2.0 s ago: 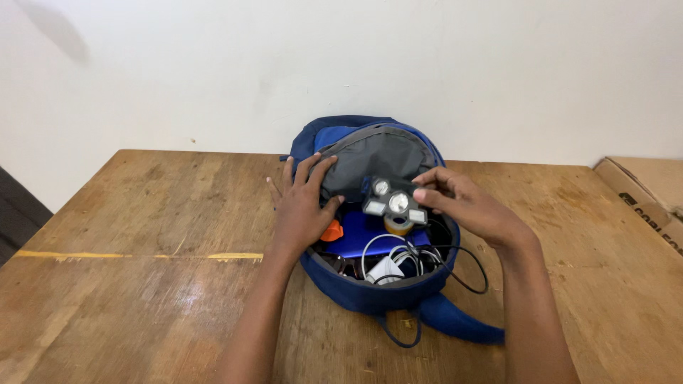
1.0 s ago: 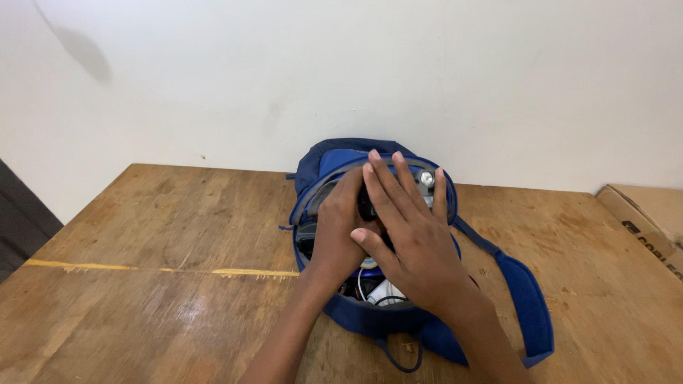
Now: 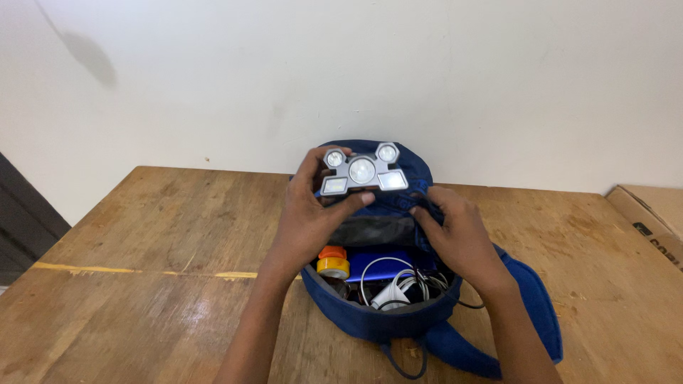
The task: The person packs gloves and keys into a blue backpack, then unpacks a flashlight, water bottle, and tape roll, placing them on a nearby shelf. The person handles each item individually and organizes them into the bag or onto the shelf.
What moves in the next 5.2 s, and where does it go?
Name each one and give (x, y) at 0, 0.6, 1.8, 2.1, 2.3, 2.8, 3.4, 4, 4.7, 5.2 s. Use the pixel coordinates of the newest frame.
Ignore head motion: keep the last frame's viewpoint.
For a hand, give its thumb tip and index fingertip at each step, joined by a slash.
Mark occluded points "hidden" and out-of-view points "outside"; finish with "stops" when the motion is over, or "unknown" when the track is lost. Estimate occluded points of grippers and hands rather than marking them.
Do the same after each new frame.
black headlamp with blue strap: (363, 171) (391, 195) outside hidden hidden outside outside hidden hidden hidden
left hand: (373, 197)/(349, 157) (383, 212)/(366, 168) outside unknown
right hand: (413, 211)/(420, 209) (431, 193)/(427, 177) outside unknown

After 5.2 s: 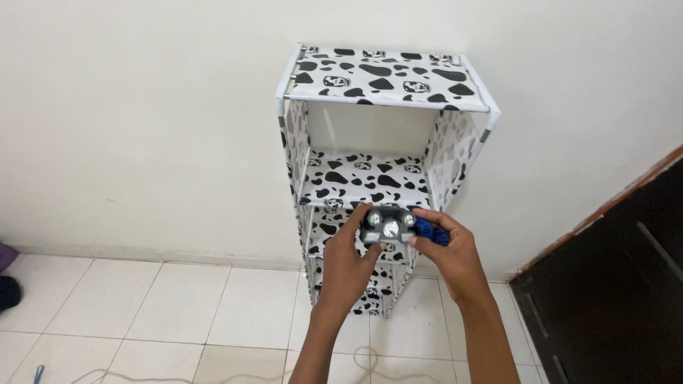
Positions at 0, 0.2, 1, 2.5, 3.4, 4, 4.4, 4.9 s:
black headlamp with blue strap: (392, 227) (379, 208) (348, 173) (337, 235) (341, 218) (340, 226) stops
left hand: (384, 243)/(368, 202) (374, 229)/(362, 195) (346, 192)/(346, 166) (333, 249)/(332, 229) (341, 231)/(335, 211) (353, 257)/(349, 237) (408, 247)/(402, 238) (558, 343)/(569, 340)
right hand: (409, 239)/(413, 213) (390, 225)/(396, 203) (359, 192)/(366, 178) (352, 245)/(349, 233) (346, 224)/(351, 212) (370, 243)/(374, 237) (427, 244)/(427, 240) outside

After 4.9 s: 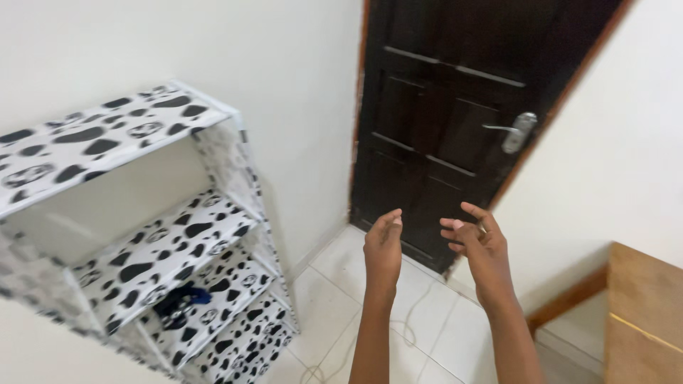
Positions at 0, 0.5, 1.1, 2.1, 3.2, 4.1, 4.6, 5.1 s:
left hand: (397, 221)/(400, 214) (654, 298)/(636, 272) outside outside outside outside outside outside
right hand: (461, 223)/(463, 206) outside outside outside outside outside outside outside

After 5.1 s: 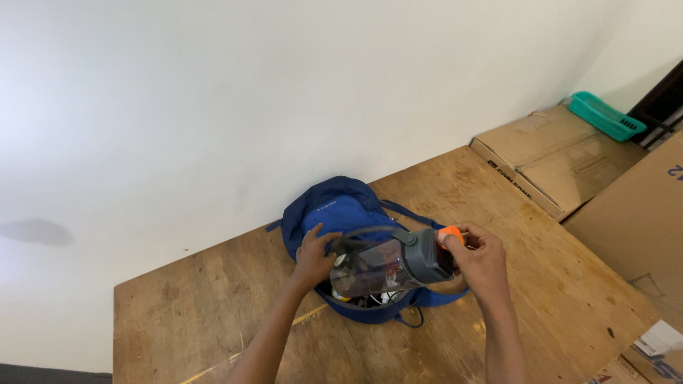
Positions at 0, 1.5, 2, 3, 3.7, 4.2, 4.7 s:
clear water bottle with orange cap: (386, 265) (350, 299) (335, 289) outside outside hidden hidden
blue backpack: (352, 243) (382, 252) (382, 252) (382, 252) hidden hidden hidden
left hand: (336, 255)/(340, 229) (344, 319)/(324, 280) (313, 319)/(287, 281) outside unknown
right hand: (446, 235)/(445, 237) (380, 281)/(354, 275) (364, 290)/(343, 271) outside/(198, 382) outside unknown

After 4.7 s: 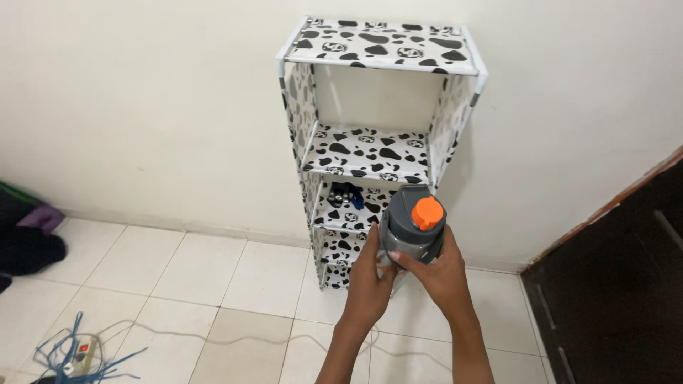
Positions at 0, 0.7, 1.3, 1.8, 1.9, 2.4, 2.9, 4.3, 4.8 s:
clear water bottle with orange cap: (409, 240) (346, 132) (331, 114) (331, 115) (333, 118) (334, 113) (330, 110) hidden hidden
left hand: (392, 267)/(372, 224) (304, 127)/(285, 109) (307, 129)/(305, 124) (307, 131)/(305, 124) (307, 131)/(305, 124) (310, 125)/(304, 116) (318, 135)/(309, 119) outside outside
right hand: (393, 254)/(416, 226) (337, 138)/(364, 119) (329, 101)/(343, 97) (329, 100)/(342, 101) (330, 102)/(343, 102) (332, 108)/(355, 98) (338, 118)/(360, 113) outside unknown

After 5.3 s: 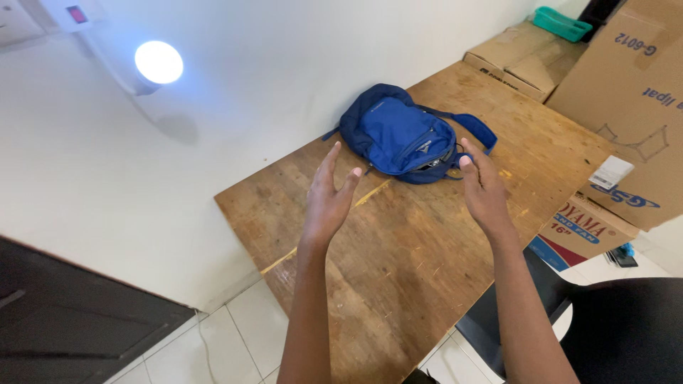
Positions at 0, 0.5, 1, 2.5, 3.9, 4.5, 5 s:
yellow and white tape roll: hidden hidden hidden (422, 137) (431, 106) (404, 153) (319, 303)
blue backpack: (398, 133) (398, 133) (405, 124) (421, 108) (460, 126) stops
left hand: (358, 172)/(335, 144) (449, 161)/(443, 155) (432, 133)/(426, 120) (403, 79)/(396, 78) (441, 121)/(420, 98) (432, 157)/(392, 150) (352, 318)/(304, 318)
right hand: (465, 159)/(463, 142) (496, 135)/(490, 130) (477, 126)/(470, 128) (430, 141)/(420, 129) (441, 112)/(433, 101) (420, 145)/(405, 143) (333, 269)/(318, 270)

